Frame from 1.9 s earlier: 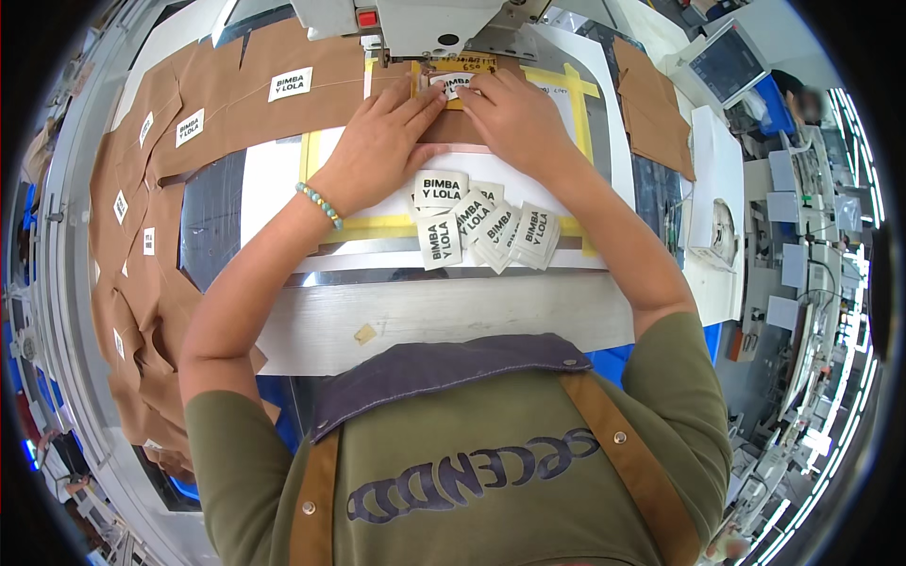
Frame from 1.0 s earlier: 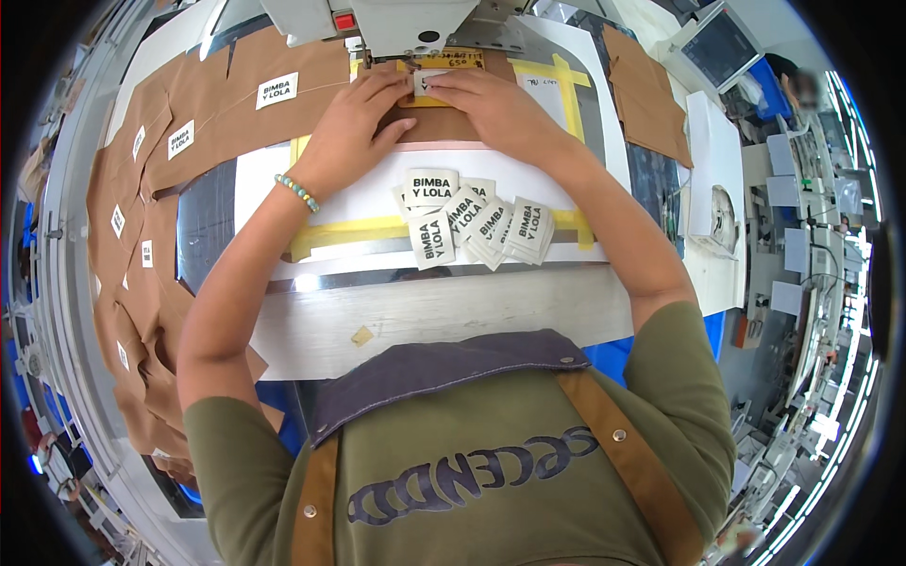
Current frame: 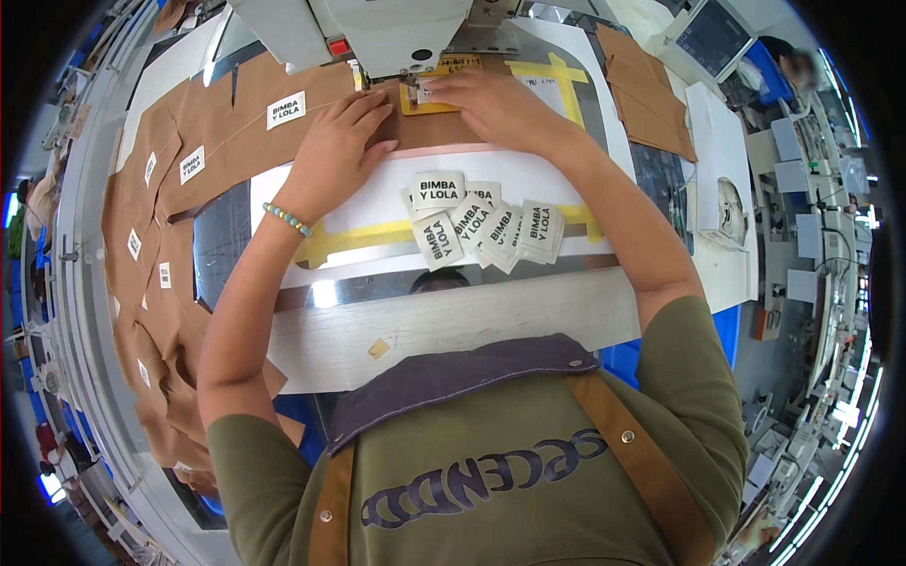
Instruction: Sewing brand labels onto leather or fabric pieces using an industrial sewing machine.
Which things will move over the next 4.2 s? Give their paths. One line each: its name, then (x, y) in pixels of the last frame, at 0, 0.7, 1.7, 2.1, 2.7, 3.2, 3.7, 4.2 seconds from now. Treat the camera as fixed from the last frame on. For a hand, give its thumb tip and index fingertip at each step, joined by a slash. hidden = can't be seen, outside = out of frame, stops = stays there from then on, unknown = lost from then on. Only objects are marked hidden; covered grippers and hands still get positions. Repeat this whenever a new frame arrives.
brown fabric piece: (429, 126) (448, 114) (429, 129) (430, 129) (422, 111) (411, 113) (426, 116) (396, 140)
white BIMBA Y LOLA label: (432, 92) (442, 83) (416, 95) (418, 93) (423, 89) (428, 85) (428, 85) (389, 145)
left hand: (387, 143)/(385, 105) (380, 144)/(386, 104) (409, 134)/(415, 103) (408, 134)/(415, 104) (399, 117)/(409, 87) (350, 138)/(352, 85) (379, 118)/(381, 103) (318, 180)/(327, 169)
right hand: (467, 106)/(431, 96) (540, 80)/(519, 60) (580, 56)/(569, 44) (581, 59)/(569, 48) (566, 67)/(556, 57) (482, 130)/(469, 106) (471, 146)/(468, 129) (495, 187)/(487, 179)

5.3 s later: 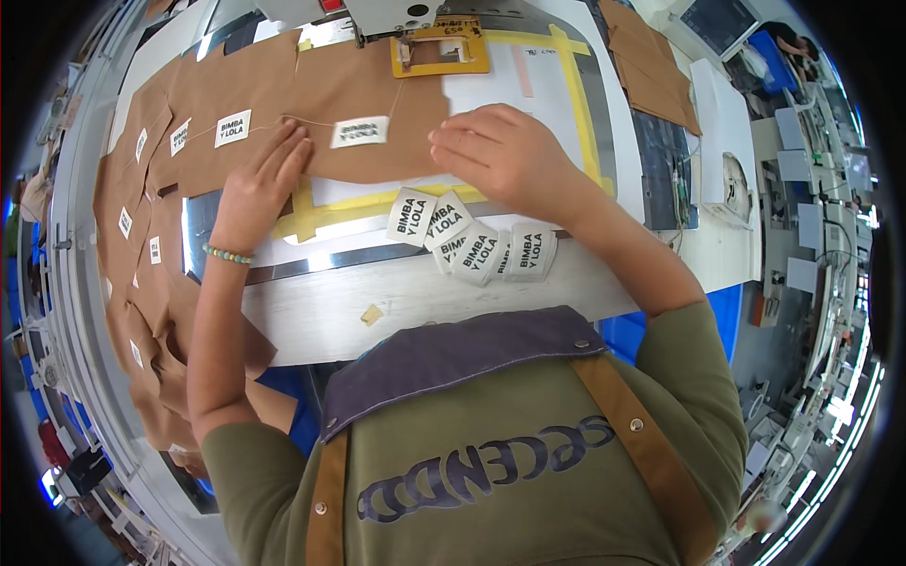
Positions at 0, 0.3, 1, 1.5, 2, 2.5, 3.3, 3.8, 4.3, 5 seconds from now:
brown fabric piece: (368, 120) (265, 96) (253, 92) stops
white BIMBA Y LOLA label: (360, 132) (249, 104) (245, 97) stops
brown fabric piece: (650, 67) (650, 67) (638, 57) (651, 77) (646, 86) (682, 115) (590, 135) (572, 147) (547, 20) (640, 20)
brown fabric piece: hidden hidden hidden (577, 59) (585, 45) (658, 42) (628, 112) (615, 140) (637, 98) (637, 98)
left hand: (279, 165)/(300, 136) (202, 158)/(210, 136) (224, 153)/(228, 113) (503, 166)/(541, 130) (573, 75)/(574, 68) (611, 111)/(605, 111) (580, 133)/(559, 103) (533, 154)/(502, 131) (556, 131)/(506, 85) (568, 13)/(567, 19)
right hand: (459, 165)/(440, 155) (516, 132)/(511, 113) (645, 52)/(645, 46) (676, 9)/(672, 3) (678, 26)/(671, 20) (725, 38)/(719, 31) (558, 75)/(560, 65) (550, 70)/(567, 73) (643, 1)/(630, 5) (716, 17)/(705, 7)

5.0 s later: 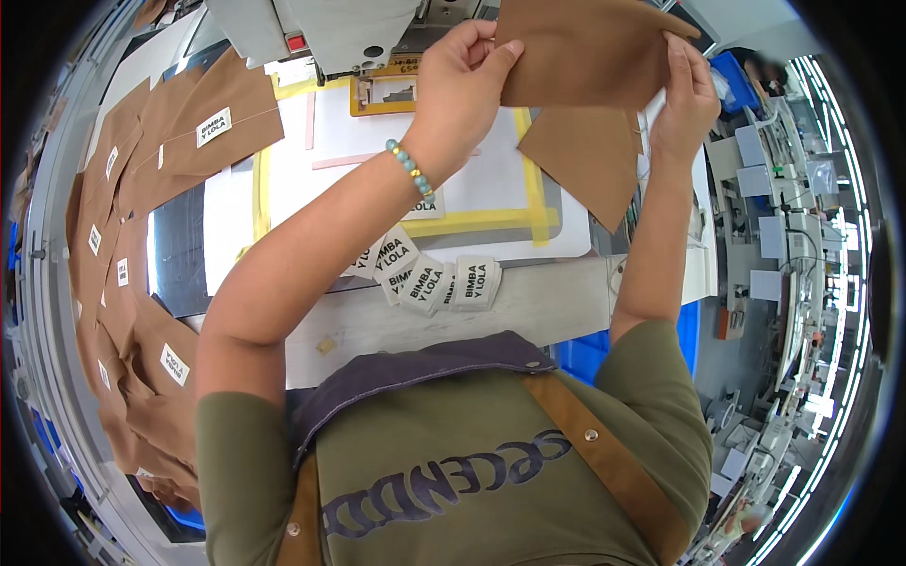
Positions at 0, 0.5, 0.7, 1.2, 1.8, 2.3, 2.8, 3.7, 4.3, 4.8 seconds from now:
brown fabric piece: (583, 54) (544, 127) (564, 88) (543, 111) (444, 109) (375, 123) (379, 124) (380, 123) (387, 125) (387, 138)
left hand: (515, 51)/(515, 56) (502, 145)/(497, 121) (528, 112)/(518, 76) (511, 125)/(490, 115) (398, 134)/(389, 126) (332, 135)/(323, 123) (344, 188)/(334, 137) (333, 192)/(335, 142) (329, 195)/(332, 151) (328, 195)/(337, 155)
right hand: (663, 44)/(653, 35) (577, 118)/(580, 96) (599, 85)/(609, 47) (578, 128)/(585, 101) (475, 70)/(475, 58) (493, 92)/(483, 71) (463, 182)/(460, 138) (462, 183)/(459, 135) (464, 180)/(458, 134) (466, 174)/(461, 136)

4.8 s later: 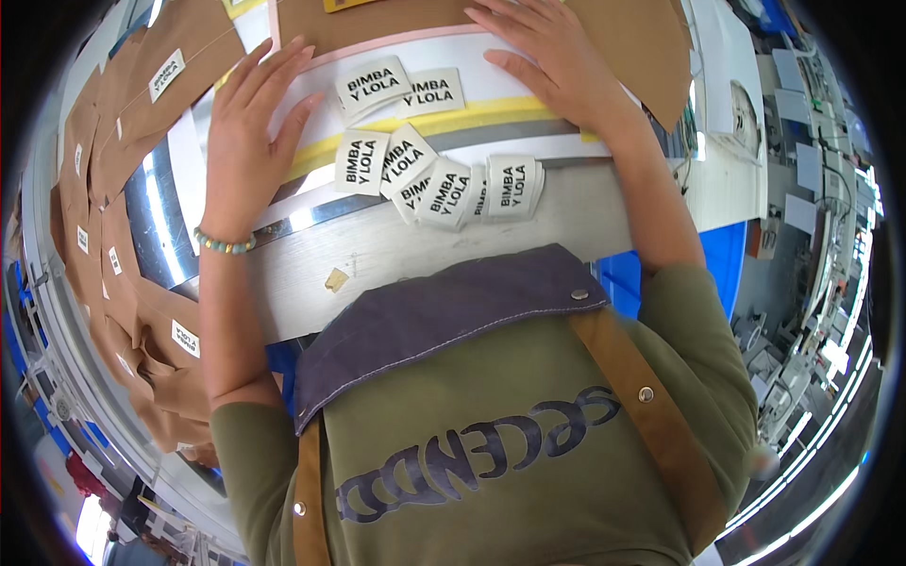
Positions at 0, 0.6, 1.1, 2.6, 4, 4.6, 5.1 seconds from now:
white BIMBA Y LOLA label: hidden hidden hidden (329, 49) outside outside outside
pile of white brand labels: (432, 167) (432, 167) (438, 161) (361, 111) (376, 99) stops
left hand: (314, 102)/(318, 54) (426, 558)/outside (447, 213)/(460, 126) (376, 150)/(306, 62) (374, 45)/outside (368, 36)/outside (358, 30)/outside
right hand: (492, 58)/(481, 15) (520, 193)/(506, 161) (502, 174)/(511, 150) (377, 71)/(369, 33) outside outside outside

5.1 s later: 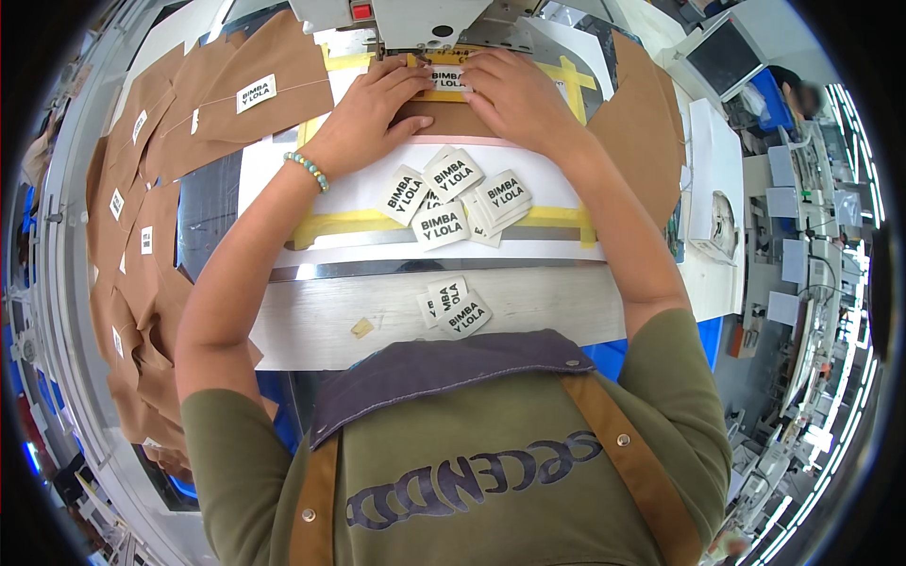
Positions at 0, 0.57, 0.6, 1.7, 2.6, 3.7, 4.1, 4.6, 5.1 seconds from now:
brown fabric piece: (453, 115) (448, 111) (442, 107) (429, 95) (406, 113) stops
white BIMBA Y LOLA label: (449, 79) (440, 82) (441, 81) (438, 62) (406, 83) stops
pile of white brand labels: (454, 198) (454, 198) (454, 198) (454, 198) (454, 198) (454, 198) (408, 217) (409, 212) (417, 212)
small bunch of white brand labels: (464, 313) (464, 313) (464, 313) hidden (461, 276) (458, 151) hidden hidden hidden
white BIMBA Y LOLA label: (432, 307) (432, 307) (432, 307) (432, 307) (432, 307) (433, 326) (386, 200) (382, 196) (391, 197)
left hand: (421, 119)/(428, 83) (421, 145)/(437, 112) (439, 168)/(460, 133) (448, 332)/(478, 315) (434, 267)/(474, 261) (416, 337)/(444, 312) (379, 218)/(390, 170) (381, 230)/(382, 154) (388, 227)/(396, 169)
right hand: (471, 97)/(465, 81) (473, 100)/(440, 85) (474, 100)/(440, 85) (467, 88)/(439, 71) (569, 165)/(552, 147) (484, 168)/(483, 151) (459, 218)/(449, 200) (422, 187)/(417, 171) (471, 158)/(460, 134)

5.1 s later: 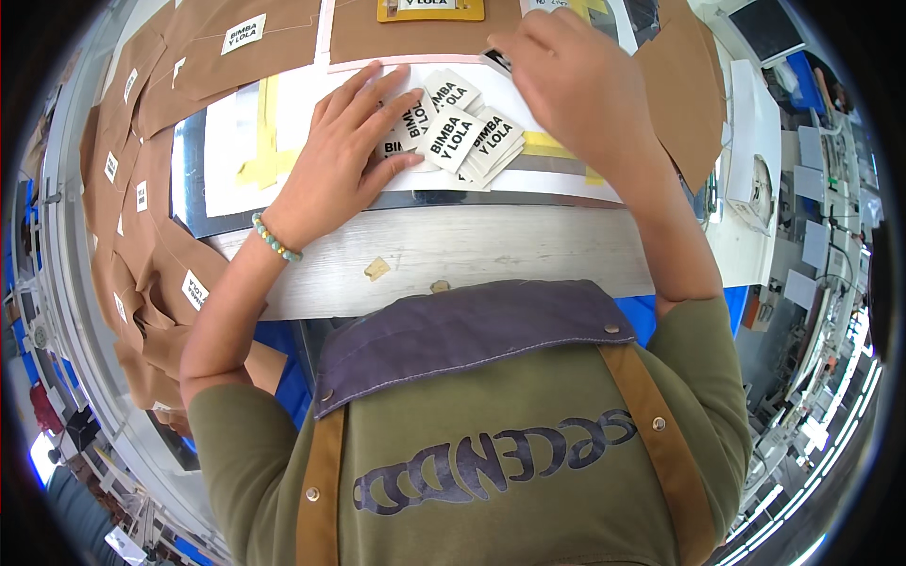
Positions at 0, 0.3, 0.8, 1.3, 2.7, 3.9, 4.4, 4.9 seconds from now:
brown fabric piece: (425, 33) (425, 33) (425, 33) (425, 33) (445, 36) (445, 23) (434, 17) (445, 22)
white BIMBA Y LOLA label: (426, 3) (426, 3) (426, 3) (426, 3) outside outside stops
pile of white brand labels: (446, 133) (423, 128) (442, 131) (444, 125) (443, 99) stops
white BIMBA Y LOLA label: (413, 122) (416, 97) (405, 90) (431, 119) hidden hidden hidden hidden
left hand: (409, 155)/(419, 90) (391, 135)/(408, 102) (362, 114)/(377, 95) (380, 125)/(398, 95) (418, 37)/(437, 8) (426, 20)/outside (368, 26)/outside (355, 45)/outside
right hand: (510, 79)/(496, 52) (436, 167)/(434, 135) (490, 169)/(464, 147) (520, 152)/(515, 134) (511, 50)/(500, 26) (564, 10)/(557, 1) (524, 39)/(516, 17) (524, 49)/(520, 23)

